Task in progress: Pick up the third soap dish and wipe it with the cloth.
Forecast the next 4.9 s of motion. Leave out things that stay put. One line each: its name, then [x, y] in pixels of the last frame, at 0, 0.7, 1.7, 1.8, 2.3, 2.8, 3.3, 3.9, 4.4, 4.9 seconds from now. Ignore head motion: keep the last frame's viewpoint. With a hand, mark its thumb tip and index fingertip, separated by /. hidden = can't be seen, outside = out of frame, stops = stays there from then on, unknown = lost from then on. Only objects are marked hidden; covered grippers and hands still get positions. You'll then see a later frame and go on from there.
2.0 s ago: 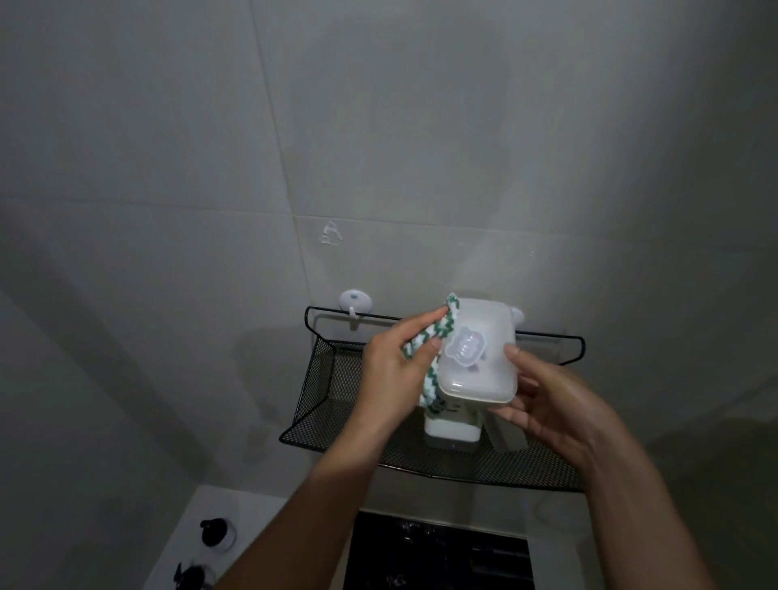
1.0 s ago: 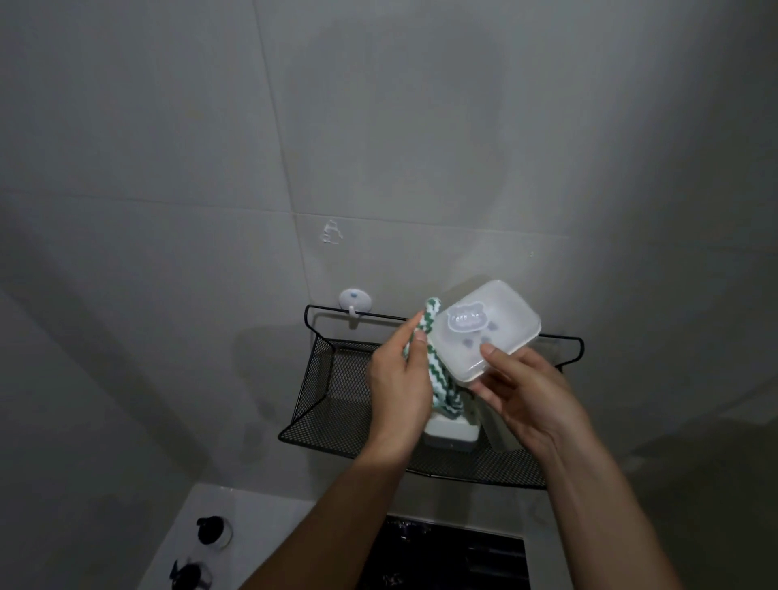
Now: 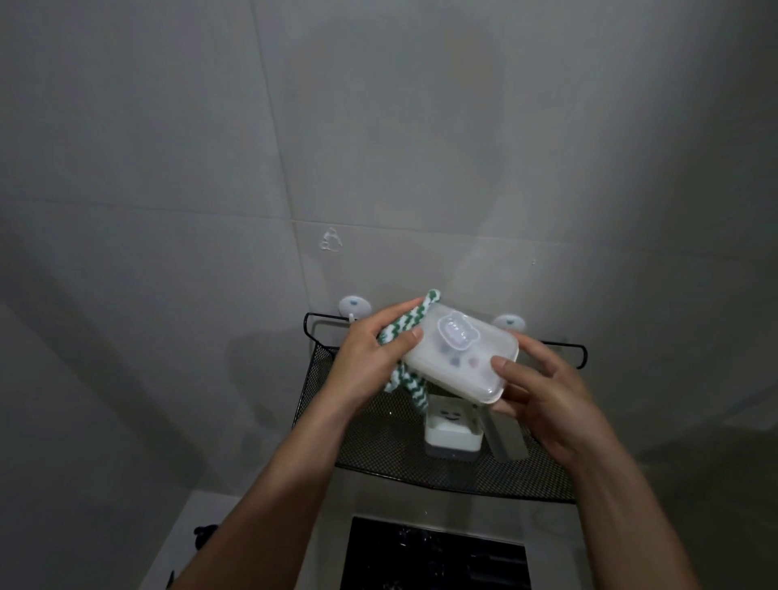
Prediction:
white soap dish with clear hinged lid: [461, 353] [470, 321] [457, 360] [459, 366] [487, 350] [464, 364] [443, 372] [449, 366] [475, 378] [464, 357]
green and white zigzag cloth: [407, 347] [434, 353] [429, 320] [450, 327] [459, 344] [423, 362] [387, 416] [432, 325] [484, 335] [444, 330]
left hand: [419, 331]/[423, 299] [436, 382]/[439, 333] [425, 319]/[430, 297] [447, 323]/[453, 306] [451, 371]/[469, 343] [442, 399]/[436, 334] [414, 375]/[410, 353] [427, 334]/[429, 315] [474, 359]/[489, 328] [441, 338]/[439, 313]
right hand: [490, 368]/[490, 332] [486, 334]/[490, 324] [467, 370]/[480, 330] [460, 367]/[471, 328] [500, 378]/[499, 335] [480, 347]/[478, 354] [463, 386]/[472, 344] [459, 382]/[469, 339] [468, 388]/[470, 345] [471, 380]/[486, 340]

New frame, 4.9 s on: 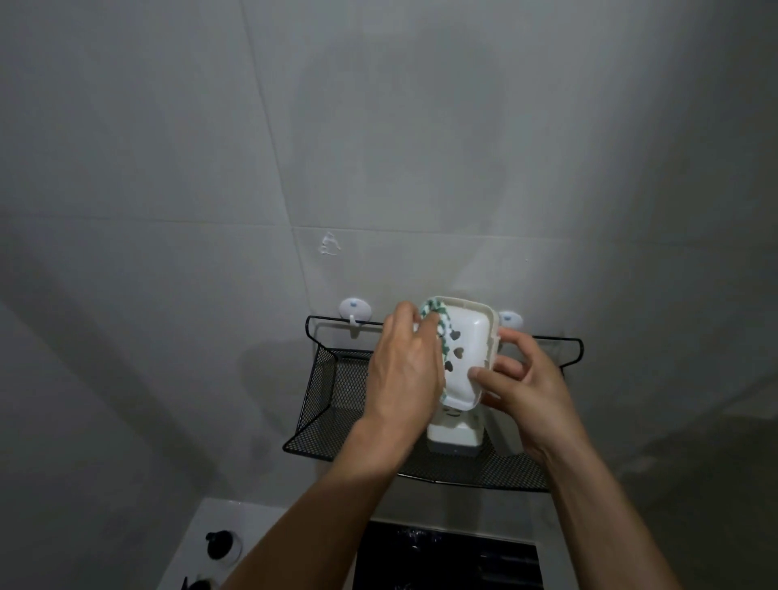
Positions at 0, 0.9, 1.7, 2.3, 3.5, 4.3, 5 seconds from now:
white soap dish with clear hinged lid: [462, 353] [473, 357] [469, 355] [454, 349] [465, 354] [475, 342] [470, 337]
green and white zigzag cloth: [440, 327] [469, 337] [446, 348] [424, 342] [452, 338] [464, 322] [440, 343]
left hand: [437, 335]/[436, 311] [471, 334]/[470, 320] [454, 336]/[454, 320] [421, 319]/[426, 296] [449, 311]/[443, 301] [457, 332]/[466, 300] [435, 343]/[432, 335]
right hand: [469, 376]/[482, 336] [481, 354]/[473, 336] [477, 363]/[480, 338] [464, 388]/[467, 331] [472, 364]/[477, 335] [486, 344]/[492, 330] [489, 346]/[502, 330]

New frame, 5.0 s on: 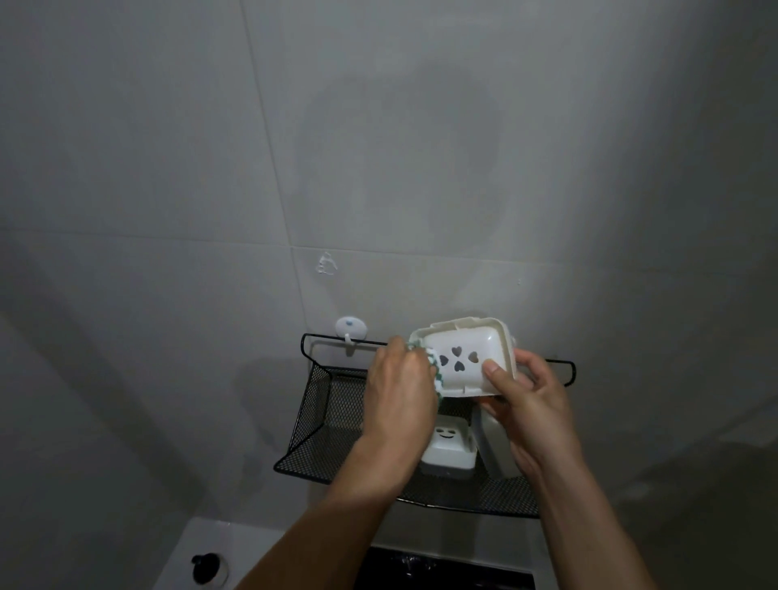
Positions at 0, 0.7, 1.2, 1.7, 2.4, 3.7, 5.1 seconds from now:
white soap dish with clear hinged lid: [463, 358] [488, 362] [480, 369] [448, 372] [444, 375] [446, 389] [458, 367]
green and white zigzag cloth: [432, 365] [422, 425] [418, 440] [406, 446] [406, 446] [406, 446] [426, 340]
left hand: [429, 363]/[426, 355] [413, 394]/[431, 396] [414, 414]/[416, 397] [474, 382]/[438, 340] [411, 394]/[406, 344] [398, 381]/[401, 360] [434, 367]/[437, 354]
right hand: [482, 368]/[494, 351] [507, 369]/[521, 345] [488, 388]/[507, 344] [460, 393]/[464, 318] [476, 400]/[476, 356] [487, 414]/[470, 387] [474, 389]/[464, 372]

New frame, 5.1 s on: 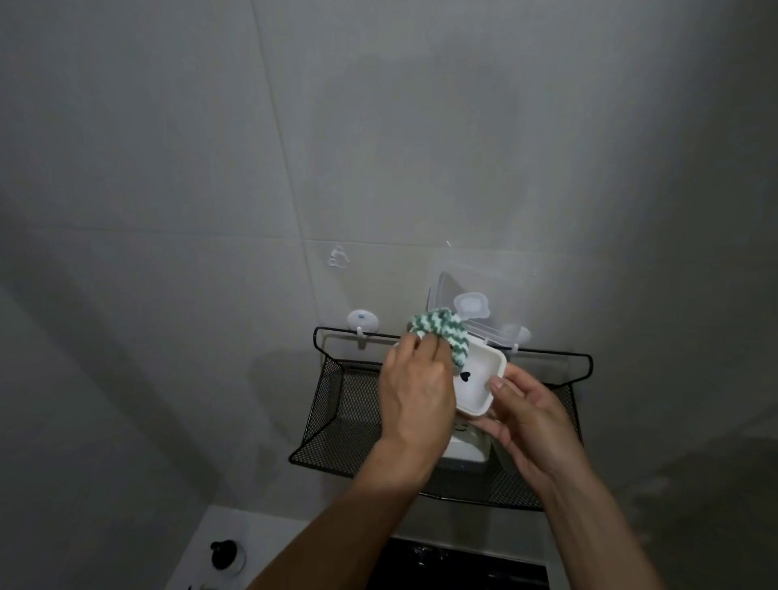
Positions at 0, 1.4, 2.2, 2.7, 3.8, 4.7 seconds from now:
white soap dish with clear hinged lid: [472, 360] [470, 349] [466, 362] [467, 376] [491, 388] [480, 388]
green and white zigzag cloth: [440, 332] [430, 353] [420, 373] [426, 380] [398, 442] [398, 442]
left hand: [447, 360]/[450, 346] [491, 399]/[490, 381] [472, 421]/[480, 408] [424, 390]/[418, 379] [402, 394]/[401, 395] [410, 353]/[410, 355]
right hand: [488, 382]/[478, 365] [494, 373]/[473, 361] [489, 383]/[471, 372] [496, 391]/[479, 375] [526, 383]/[521, 387] [509, 385]/[509, 363]

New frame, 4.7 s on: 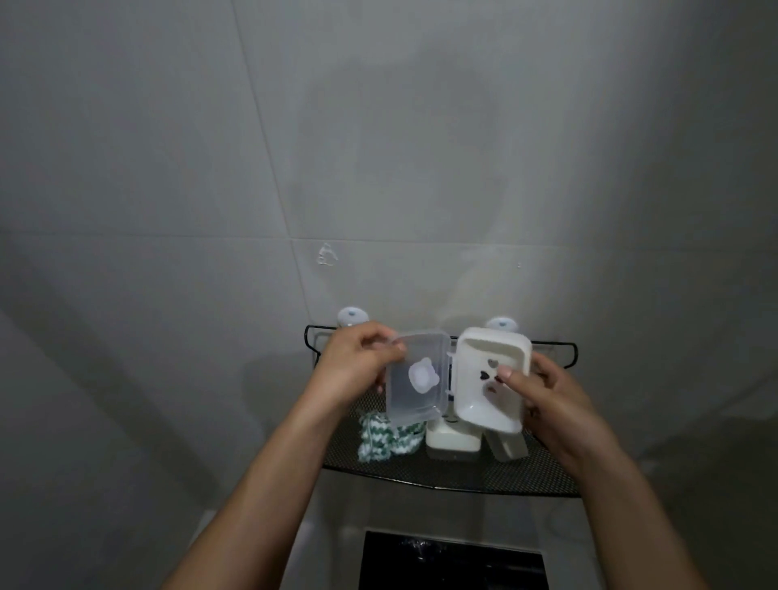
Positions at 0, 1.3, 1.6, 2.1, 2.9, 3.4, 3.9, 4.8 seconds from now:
white soap dish with clear hinged lid: [470, 378] [477, 337] [481, 340] [453, 331] [449, 321] [453, 328] [448, 328] [443, 343]
green and white zigzag cloth: [389, 437] [407, 432] [400, 437] [410, 355] [414, 360] [415, 369] [422, 375] [418, 361]
left hand: [401, 347]/[401, 349] [398, 430]/[408, 409] [389, 420]/[402, 412] [405, 339]/[404, 323] [471, 374]/[488, 364] [459, 394]/[486, 392] [462, 395]/[484, 392] [418, 378]/[410, 369]
right hand: [498, 374]/[497, 354] [506, 389]/[480, 379] [511, 388]/[487, 380] [482, 376]/[462, 368] [476, 371]/[454, 364] [480, 372]/[458, 366] [481, 374]/[459, 369] [474, 382]/[456, 380]

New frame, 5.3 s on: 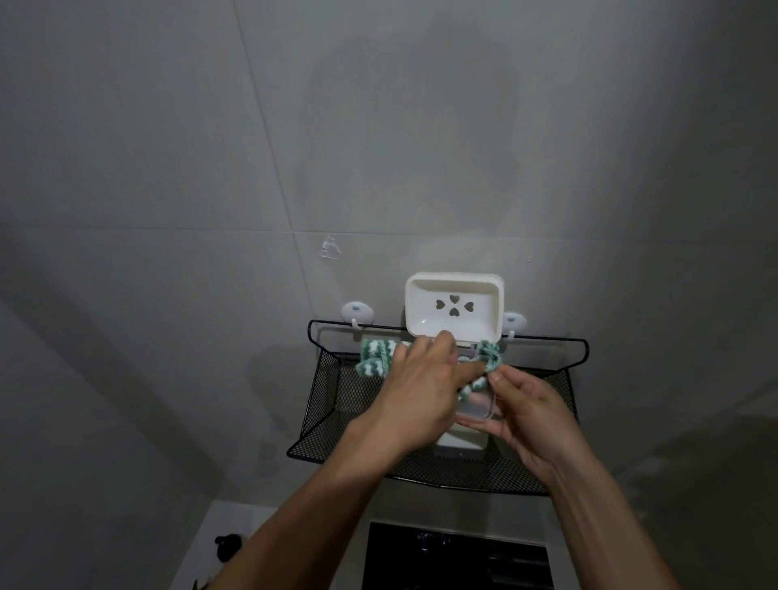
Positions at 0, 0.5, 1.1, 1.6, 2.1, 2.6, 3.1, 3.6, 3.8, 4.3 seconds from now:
white soap dish with clear hinged lid: [455, 324] [469, 331] [486, 342] [505, 340] [494, 322] [490, 348] [443, 406] [411, 385] [372, 398] [236, 418]
green and white zigzag cloth: [413, 359] [445, 383] [414, 388] [394, 415] [365, 418] stops
left hand: [467, 377]/[491, 354] [473, 397]/[487, 392] [384, 378]/[402, 365] [368, 410]/[379, 394] [449, 399]/[443, 398] [420, 372]/[421, 373] [376, 350]/[389, 355] [365, 411]/[347, 350] [317, 424]/[317, 363] [184, 472]/[163, 411]
right hand: [487, 376]/[466, 369] [502, 375]/[480, 369] [514, 383]/[499, 380] [534, 379]/[517, 376] [503, 375]/[486, 361] [496, 380]/[484, 372] [490, 402]/[481, 383] [452, 417]/[455, 360] [415, 410]/[414, 358] [289, 411]/[274, 366]

